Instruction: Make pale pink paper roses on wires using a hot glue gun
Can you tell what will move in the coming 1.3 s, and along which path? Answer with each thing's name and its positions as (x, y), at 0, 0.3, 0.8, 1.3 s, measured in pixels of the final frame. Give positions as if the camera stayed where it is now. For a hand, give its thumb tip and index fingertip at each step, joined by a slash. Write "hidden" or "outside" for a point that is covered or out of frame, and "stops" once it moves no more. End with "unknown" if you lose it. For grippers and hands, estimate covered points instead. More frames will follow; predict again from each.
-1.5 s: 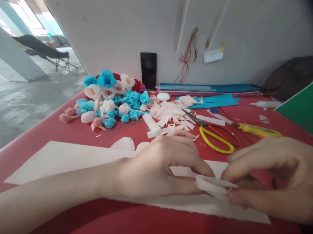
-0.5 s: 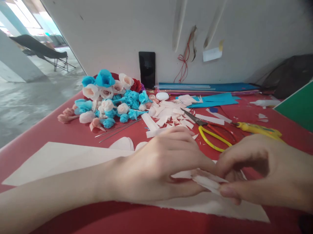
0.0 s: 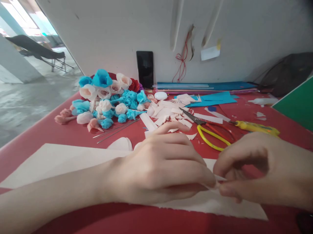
pale pink paper rosebud on a wire: (217, 182) (218, 188) (210, 182) (212, 182)
left hand: (208, 187)/(210, 188) (206, 190)/(208, 194) (198, 177)/(201, 183) (196, 180)/(208, 184)
right hand: (212, 192)/(221, 198) (219, 199)/(226, 201) (206, 185)/(210, 191) (205, 184)/(213, 199)

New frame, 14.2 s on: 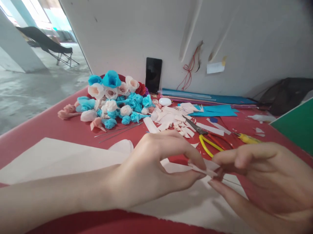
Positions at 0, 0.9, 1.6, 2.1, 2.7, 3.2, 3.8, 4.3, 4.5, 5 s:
left hand: (199, 172)/(205, 172) (207, 178)/(216, 171) (211, 181)/(219, 185) (216, 188)/(231, 197) (213, 189)/(221, 182) (213, 193)/(210, 177) (212, 189)/(212, 175) (212, 193)/(204, 178) (212, 193)/(209, 173) (211, 191)/(211, 166)
right hand: (215, 180)/(233, 166) (215, 174)/(239, 177) (216, 178)/(242, 184) (211, 180)/(237, 179) (207, 174)/(240, 181) (211, 176)/(239, 188) (210, 177)/(238, 189) (214, 177)/(238, 192) (215, 175)/(239, 189) (231, 171)/(249, 185)

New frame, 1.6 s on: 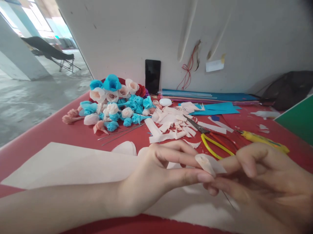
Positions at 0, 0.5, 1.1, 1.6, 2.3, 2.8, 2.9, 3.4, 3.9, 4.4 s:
pale pink paper rosebud on a wire: (206, 165) (209, 168) (209, 172) (204, 170) (202, 167) (199, 169) (202, 168) (204, 167) (200, 174) (197, 171)
left hand: (212, 179)/(221, 183) (218, 187)/(233, 195) (215, 187)/(222, 180) (215, 192)/(212, 175) (214, 187)/(213, 173) (214, 191)/(206, 177) (214, 192)/(210, 171) (213, 190)/(213, 165) (214, 187)/(215, 177) (210, 182)/(207, 177)
right hand: (218, 176)/(245, 182) (212, 178)/(240, 177) (209, 173)/(242, 178) (213, 175)/(241, 186) (212, 176)/(240, 187) (216, 175)/(241, 190) (217, 174)/(241, 186) (231, 169)/(251, 182) unknown

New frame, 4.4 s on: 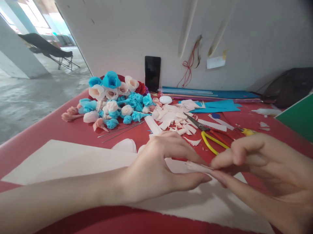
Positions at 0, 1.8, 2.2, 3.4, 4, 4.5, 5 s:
pale pink paper rosebud on a wire: (198, 168) (187, 161) stops
left hand: (210, 179)/(207, 173) (188, 167)/(194, 164) (188, 166)/(194, 163) (188, 166)/(194, 164) (190, 165)/(195, 163) (190, 166)/(192, 163) (190, 165)/(190, 164)
right hand: (215, 170)/(235, 168) (248, 131)/(243, 145) (222, 145)/(242, 154) (209, 143)/(212, 148) (214, 141)/(227, 148) (214, 155)/(213, 155) (212, 146)/(223, 154)

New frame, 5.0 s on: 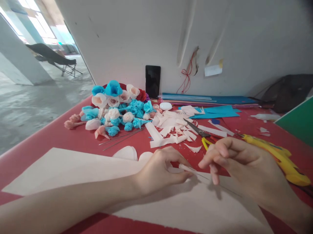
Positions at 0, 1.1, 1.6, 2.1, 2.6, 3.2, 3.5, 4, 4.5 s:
right hand: (213, 156)/(224, 163) (232, 148)/(243, 166) (231, 150)/(248, 172) (240, 160)/(253, 170) (222, 142)/(236, 169) (240, 138)/(246, 168) (203, 145)/(218, 155) (201, 153)/(209, 156) (207, 153)/(213, 163)

